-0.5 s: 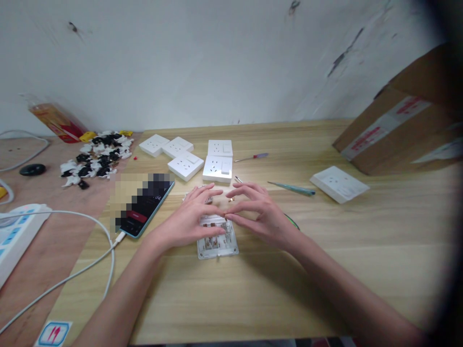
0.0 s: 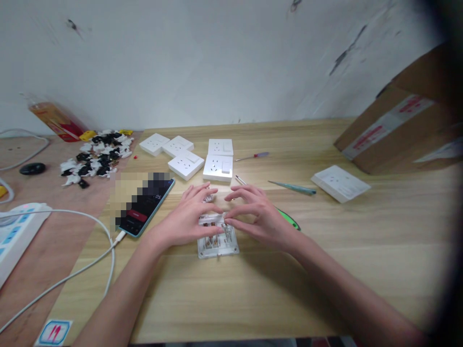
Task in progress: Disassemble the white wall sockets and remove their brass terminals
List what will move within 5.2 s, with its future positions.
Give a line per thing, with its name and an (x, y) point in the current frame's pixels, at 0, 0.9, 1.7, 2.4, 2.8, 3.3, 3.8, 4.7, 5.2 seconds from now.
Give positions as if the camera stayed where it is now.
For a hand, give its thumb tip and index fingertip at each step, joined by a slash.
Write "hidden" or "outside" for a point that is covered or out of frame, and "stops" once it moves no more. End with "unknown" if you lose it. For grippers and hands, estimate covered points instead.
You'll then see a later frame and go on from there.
green and black screwdriver: (279, 210) (279, 210) (279, 210) (304, 163) (282, 207) (276, 207) (248, 206) (248, 191) (245, 196)
right hand: (229, 221)/(226, 222) (227, 224)/(225, 224) (274, 206)/(280, 183) (318, 176)/(335, 158) (305, 182)/(309, 192) (301, 180)/(304, 193) (246, 187)/(264, 191) (240, 189)/(234, 181) (247, 197)/(239, 195)

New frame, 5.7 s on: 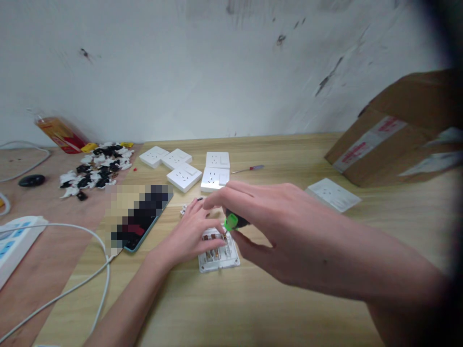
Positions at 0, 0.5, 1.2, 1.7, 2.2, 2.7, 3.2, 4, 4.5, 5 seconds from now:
green and black screwdriver: (231, 223) (236, 213) (237, 212) (264, 207) (259, 214) (241, 187) stops
small brass terminal: (227, 211) (227, 211) (227, 211) (227, 211) (227, 211) (227, 211) (229, 212) (225, 212) (222, 211) (218, 214)
left hand: (224, 240)/(224, 234) (226, 242)/(224, 236) (227, 255)/(224, 236) (226, 256)/(224, 238) (230, 256)/(225, 236) (229, 253)/(224, 229) (218, 223)/(214, 219) (215, 220)/(214, 218) stops
right hand: (238, 221)/(219, 214) (241, 207)/(223, 199) (241, 213)/(236, 212) (278, 210)/(272, 195) (267, 228)/(263, 217) (234, 209)/(234, 210) (232, 211)/(234, 214) (232, 213)/(234, 217) (229, 213)/(230, 216) (227, 214)/(229, 217)

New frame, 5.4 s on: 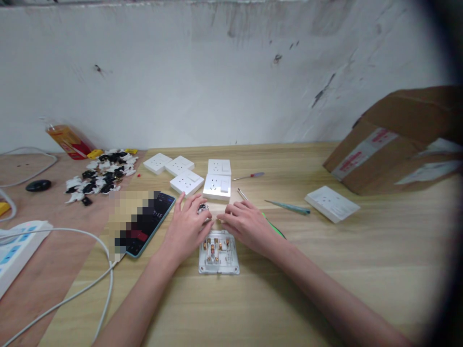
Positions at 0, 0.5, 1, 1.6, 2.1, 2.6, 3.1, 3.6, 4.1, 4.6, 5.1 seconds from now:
small brass terminal: (216, 219) (217, 220) (225, 224) (231, 250) (229, 250) stops
left hand: (211, 220)/(210, 221) (214, 221)/(215, 220) (221, 223)/(225, 224) (221, 263)/(220, 236) (221, 265)/(220, 240) stops
right hand: (223, 222)/(222, 221) (223, 220)/(223, 223) (230, 225)/(227, 227) (236, 249)/(235, 251) (236, 250)/(235, 253) (234, 251)/(234, 254) (233, 249)/(234, 255) (239, 249)/(236, 250) (232, 247)/(233, 252) (235, 254)/(231, 252) (235, 254)/(230, 251)

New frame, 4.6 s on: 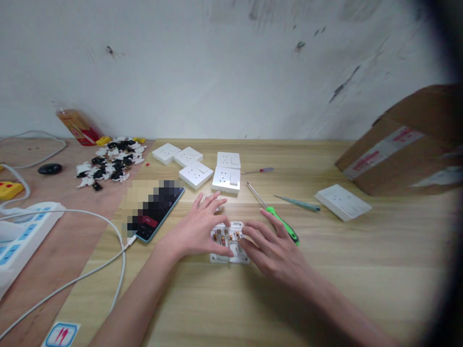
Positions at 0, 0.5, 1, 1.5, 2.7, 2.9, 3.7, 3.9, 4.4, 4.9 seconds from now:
narrow white plastic switch insert: hidden hidden hidden hidden (198, 206) (198, 205) (240, 218) (243, 220) (247, 224) (254, 225)
right hand: (245, 245)/(241, 243) (245, 245)/(240, 242) (247, 242)/(246, 243) (273, 227)/(272, 213) (273, 218)/(270, 208) (273, 218)/(272, 209) (245, 233)/(240, 208) (247, 234)/(242, 209) (251, 237)/(245, 214) (258, 235)/(255, 218)

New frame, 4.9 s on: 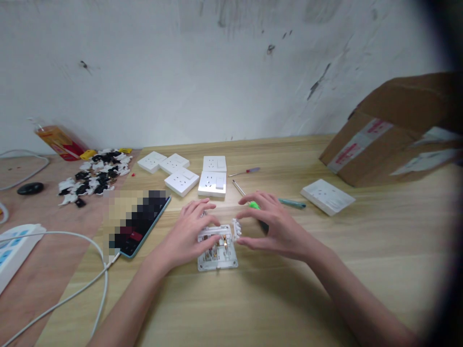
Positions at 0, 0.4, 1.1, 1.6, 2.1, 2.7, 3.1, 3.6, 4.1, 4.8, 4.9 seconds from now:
narrow white plastic switch insert: (237, 229) (229, 243) stops
left hand: (220, 237)/(221, 229) (216, 241)/(214, 234) (216, 240)/(217, 232) (218, 240)/(227, 240) (219, 239)/(226, 241) (215, 238)/(219, 229) (215, 237)/(215, 234) stops
right hand: (240, 239)/(238, 222) (232, 256)/(230, 237) (229, 257)/(226, 238) (229, 256)/(227, 238) (229, 256)/(226, 239) (230, 254)/(226, 236) (229, 254)/(225, 235) (229, 252)/(225, 235) (228, 254)/(225, 236) stops

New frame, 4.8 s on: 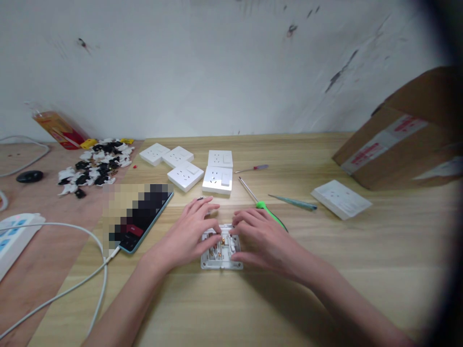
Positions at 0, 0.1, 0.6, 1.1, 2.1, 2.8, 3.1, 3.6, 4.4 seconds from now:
white five-hole socket insert: (209, 209) (209, 209) (209, 209) (205, 210) (233, 235) (215, 226) (229, 251) (228, 256) (216, 256)
left hand: (220, 237)/(219, 237) (220, 237)/(219, 237) (214, 225)/(216, 217) (207, 215)/(207, 193) (219, 236)/(225, 204) (206, 230)/(201, 204) (215, 249)/(216, 219) (215, 261)/(218, 229) (205, 234)/(209, 230)
right hand: (232, 258)/(231, 238) (233, 258)/(231, 239) (232, 259)/(230, 235) (236, 237)/(234, 224) (231, 235)/(227, 213) (232, 235)/(232, 203) (226, 252)/(222, 215) (226, 259)/(222, 232) (221, 262)/(215, 235)

